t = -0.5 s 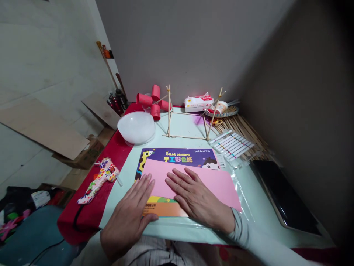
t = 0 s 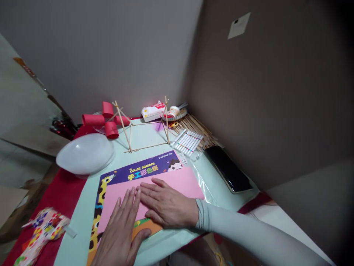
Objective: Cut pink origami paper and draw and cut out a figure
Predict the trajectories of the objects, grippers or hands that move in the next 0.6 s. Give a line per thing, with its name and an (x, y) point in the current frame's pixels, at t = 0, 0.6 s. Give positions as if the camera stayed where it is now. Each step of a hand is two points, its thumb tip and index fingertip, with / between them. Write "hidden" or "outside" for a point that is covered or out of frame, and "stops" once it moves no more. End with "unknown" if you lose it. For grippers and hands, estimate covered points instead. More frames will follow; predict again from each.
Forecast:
folded pink origami paper: (152, 196) (142, 196)
left hand: (149, 229)/(140, 197) (133, 225)/(134, 199)
right hand: (145, 217)/(137, 195) (171, 197)/(166, 172)

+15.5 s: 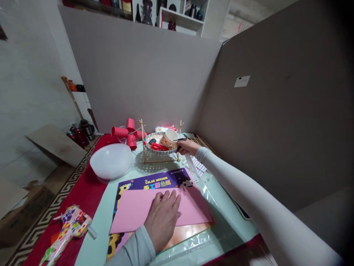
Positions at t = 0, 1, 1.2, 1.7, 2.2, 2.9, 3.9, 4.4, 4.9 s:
woven basket of craft supplies: (164, 143) (192, 145) (199, 146) (188, 157) (177, 154) (173, 156) hidden hidden hidden
translucent white sticks: (190, 164) (220, 167) (226, 167) (222, 176) (207, 136) hidden hidden hidden hidden
left hand: (179, 211)/(181, 197) (192, 160)/(191, 157) (190, 153)/(195, 153) (180, 170)/(183, 166) (167, 168)/(169, 164) (165, 168)/(166, 162) unknown

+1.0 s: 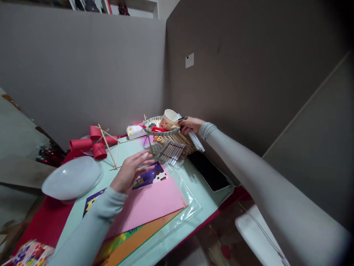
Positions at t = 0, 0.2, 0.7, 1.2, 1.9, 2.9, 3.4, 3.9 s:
woven basket of craft supplies: (154, 138) (160, 137) (149, 152) (136, 152) (135, 155) hidden hidden hidden
translucent white sticks: (188, 151) (194, 150) (190, 159) (177, 124) hidden hidden hidden hidden
left hand: (149, 155)/(151, 152) (151, 148)/(156, 146) (144, 167)/(145, 162) (131, 169)/(130, 164) (130, 170)/(131, 163) unknown

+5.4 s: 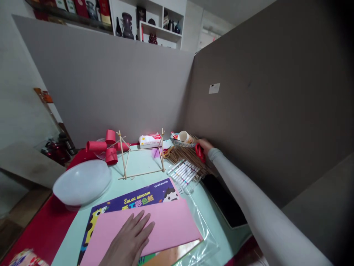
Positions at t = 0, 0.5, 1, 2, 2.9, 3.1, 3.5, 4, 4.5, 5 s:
folded pink origami paper: (145, 231) (145, 231) (145, 231) (145, 231) (145, 231) (145, 231) (143, 234) (144, 238) (147, 221) (138, 192)
woven basket of craft supplies: (185, 140) hidden hidden (176, 143) stops
red-handled scissors: (200, 151) hidden hidden (169, 259) (162, 259) (190, 261) (203, 216) (205, 219) (214, 218) (187, 216)
left hand: (143, 238)/(158, 225) (143, 233)/(157, 223) (145, 233)/(157, 219) (169, 238)/(165, 235) (160, 248)/(159, 264) (178, 259)/(175, 257) (145, 214)/(142, 208) (146, 226)/(145, 215) (152, 207)/(146, 206) (133, 187)/(128, 182)

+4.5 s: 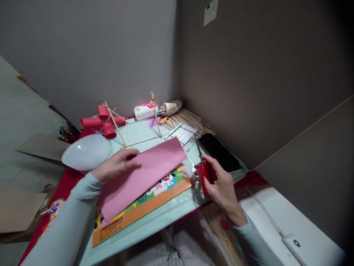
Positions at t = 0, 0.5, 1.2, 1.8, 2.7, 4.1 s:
folded pink origami paper: (144, 176) (131, 154) (110, 152) (113, 153) (111, 151) (98, 147)
red-handled scissors: (203, 167) (172, 166) (180, 185) (172, 189) (170, 185) (169, 189)
left hand: (144, 164)/(139, 165) (119, 149)/(116, 146) (103, 148)/(102, 141) (106, 149)/(104, 142) (111, 151)/(109, 143) (109, 150)/(101, 141)
right hand: (199, 172)/(199, 158) (161, 176)/(166, 160) (189, 190)/(165, 187) (181, 190)/(157, 199) (176, 181)/(155, 192) (169, 188)/(158, 199)

